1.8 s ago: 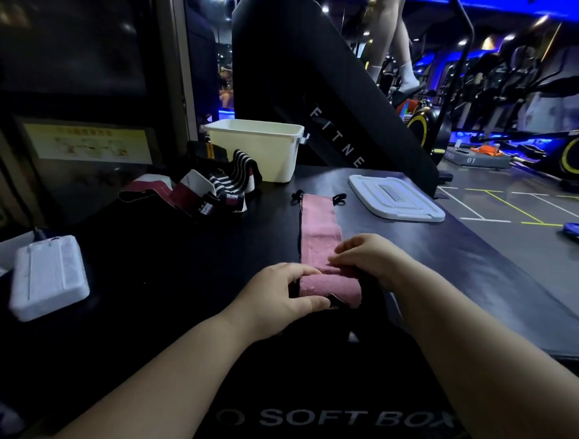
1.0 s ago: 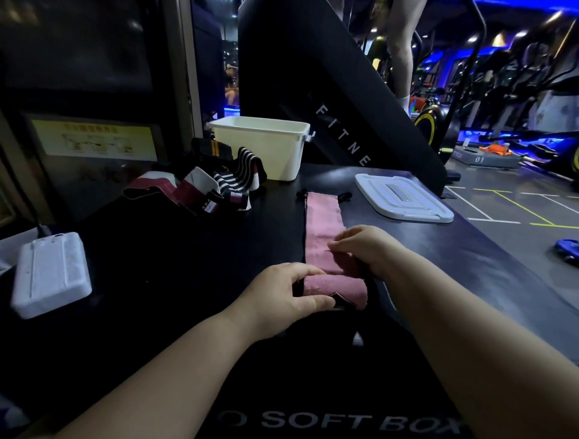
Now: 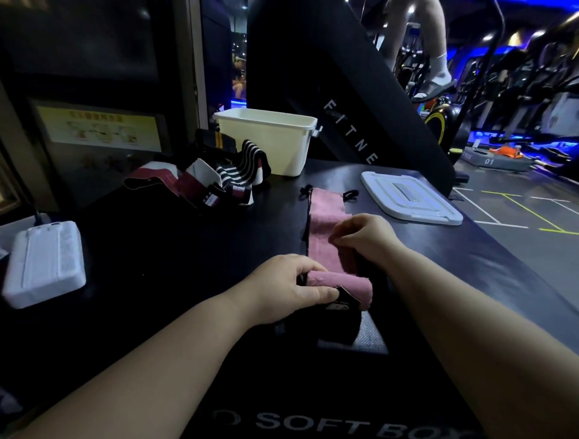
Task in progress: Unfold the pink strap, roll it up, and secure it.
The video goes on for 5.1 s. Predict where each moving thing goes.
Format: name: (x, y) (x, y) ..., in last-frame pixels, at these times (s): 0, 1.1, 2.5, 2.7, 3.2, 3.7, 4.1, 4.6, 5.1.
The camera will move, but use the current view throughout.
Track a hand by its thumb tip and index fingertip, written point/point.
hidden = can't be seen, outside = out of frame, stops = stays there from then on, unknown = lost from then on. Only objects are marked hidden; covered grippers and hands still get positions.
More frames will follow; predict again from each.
pink strap: (329, 255) (332, 252) (333, 251) (333, 252) (329, 246) stops
left hand: (335, 293)/(333, 282) (340, 267)/(323, 278) (339, 268)/(321, 281) (339, 269)/(321, 281) (341, 262)/(328, 275) (332, 263)/(328, 252) (336, 288)/(326, 252) (331, 275)/(319, 250) (330, 291)/(329, 245)
right hand: (332, 243)/(334, 234) (339, 209)/(338, 219) (325, 221)/(325, 213) (319, 223)/(325, 208) (350, 228)/(338, 235) (346, 262)/(348, 261) (346, 258)/(353, 261) (348, 293)/(344, 243) (350, 276)/(343, 248)

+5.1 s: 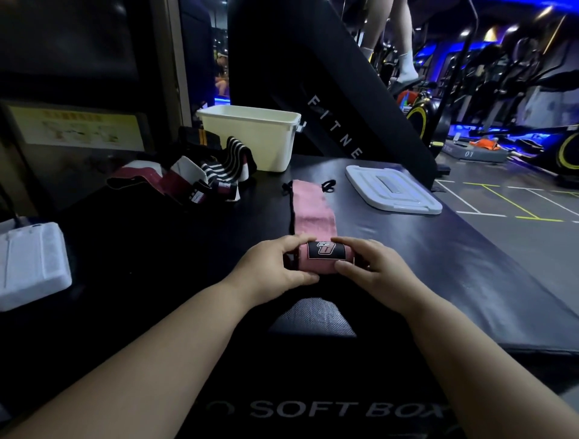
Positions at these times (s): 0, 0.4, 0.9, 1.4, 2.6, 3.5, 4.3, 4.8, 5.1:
left hand: (317, 280)/(315, 236) (316, 276)/(314, 249) (320, 266)/(307, 254) (317, 253)/(307, 253) (321, 275)/(324, 235) (324, 264)/(324, 234) stops
right hand: (335, 264)/(329, 239) (333, 254)/(327, 253) (330, 266)/(326, 241) (331, 253)/(329, 250) (337, 238)/(336, 234) (320, 232)/(322, 224) (313, 215)/(318, 214) (314, 216)/(316, 203) (312, 214)/(315, 203)

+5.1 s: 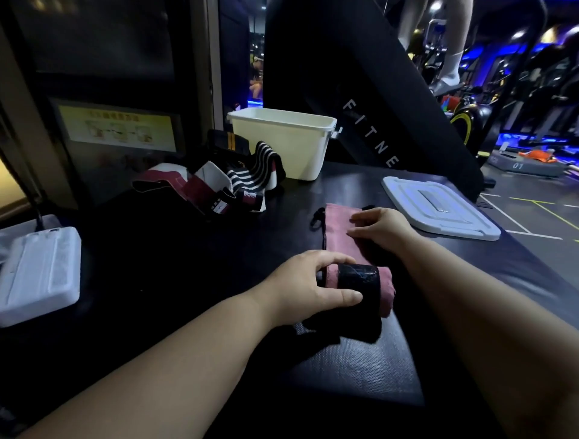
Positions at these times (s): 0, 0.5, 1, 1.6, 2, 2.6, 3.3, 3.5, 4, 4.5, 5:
left hand: (358, 296)/(357, 262) (367, 285)/(355, 266) (369, 293)/(354, 259) (352, 278)/(343, 254) (352, 275)/(337, 267) (353, 269)/(331, 274) (344, 254)/(341, 256) (342, 259)/(345, 251) (357, 284)/(346, 250) (357, 294)/(345, 252) (362, 269)/(346, 257)
right hand: (345, 232)/(349, 220) (367, 256)/(360, 251) (372, 304)/(363, 260) (365, 268)/(363, 256) (367, 283)/(364, 257) (363, 280)/(358, 265) (367, 297)/(360, 255) (366, 292)/(359, 254) (361, 286)/(361, 252) (369, 282)/(360, 257) (373, 285)/(363, 257)

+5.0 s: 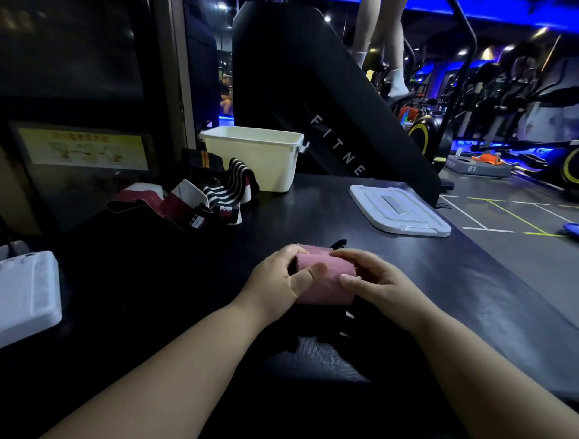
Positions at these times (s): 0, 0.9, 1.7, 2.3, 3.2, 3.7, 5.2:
pink strap: (327, 278) (325, 273) (327, 273) (326, 272) (321, 267) (318, 264) (312, 281)
left hand: (327, 266)/(316, 259) (324, 287)/(315, 233) (323, 271)/(309, 240) (326, 278)/(309, 236) (316, 257)/(286, 244) (321, 271)/(308, 234) (326, 306)/(310, 246)
right hand: (339, 281)/(330, 257) (338, 257)/(329, 251) (337, 256)/(329, 257) (334, 257)/(327, 254) (331, 254)/(335, 254) (318, 288)/(344, 267) (334, 279)/(335, 246)

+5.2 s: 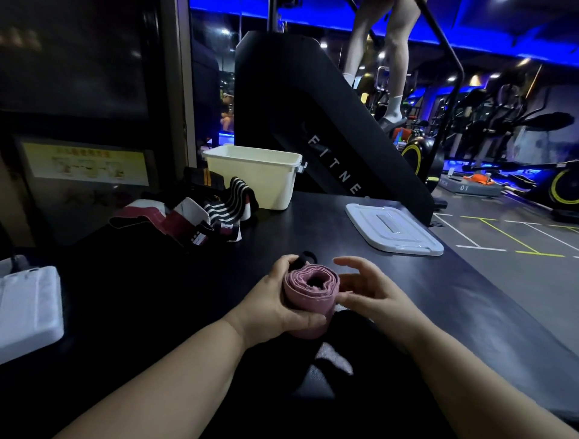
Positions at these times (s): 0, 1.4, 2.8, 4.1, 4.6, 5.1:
pink strap: (310, 299) (304, 295) (292, 279) (297, 288) (292, 284) (298, 283)
left hand: (324, 324)/(309, 264) (315, 314)/(302, 264) (301, 276)/(280, 259) (303, 293)/(300, 256) (305, 279)/(294, 250) (297, 286)/(291, 253)
right hand: (331, 298)/(333, 264) (321, 251)/(329, 269) (303, 287)/(306, 280) (306, 293)/(316, 286) (304, 286)/(306, 277) (306, 287)/(310, 271)

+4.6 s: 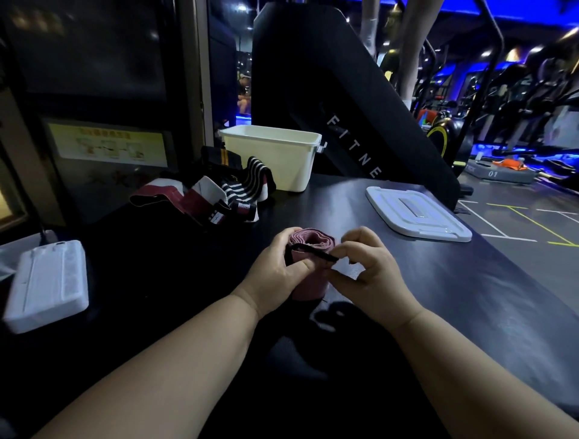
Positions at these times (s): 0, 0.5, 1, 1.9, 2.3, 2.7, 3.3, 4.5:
pink strap: (310, 264) (316, 264) (313, 262) (315, 262) (318, 261) (320, 264) (329, 264) (328, 266)
left hand: (323, 260)/(313, 230) (315, 266)/(310, 233) (316, 262)/(311, 232) (312, 259)/(310, 232) (318, 253)/(309, 230) (314, 259)/(313, 233) (313, 253)/(304, 254) (310, 251)/(305, 255)
right hand: (323, 267)/(325, 258) (325, 268)/(330, 252) (324, 267)/(327, 255) (325, 258)/(328, 267) (326, 260)/(327, 268) (329, 266)/(331, 231) (318, 276)/(337, 238) (317, 268)/(338, 240)

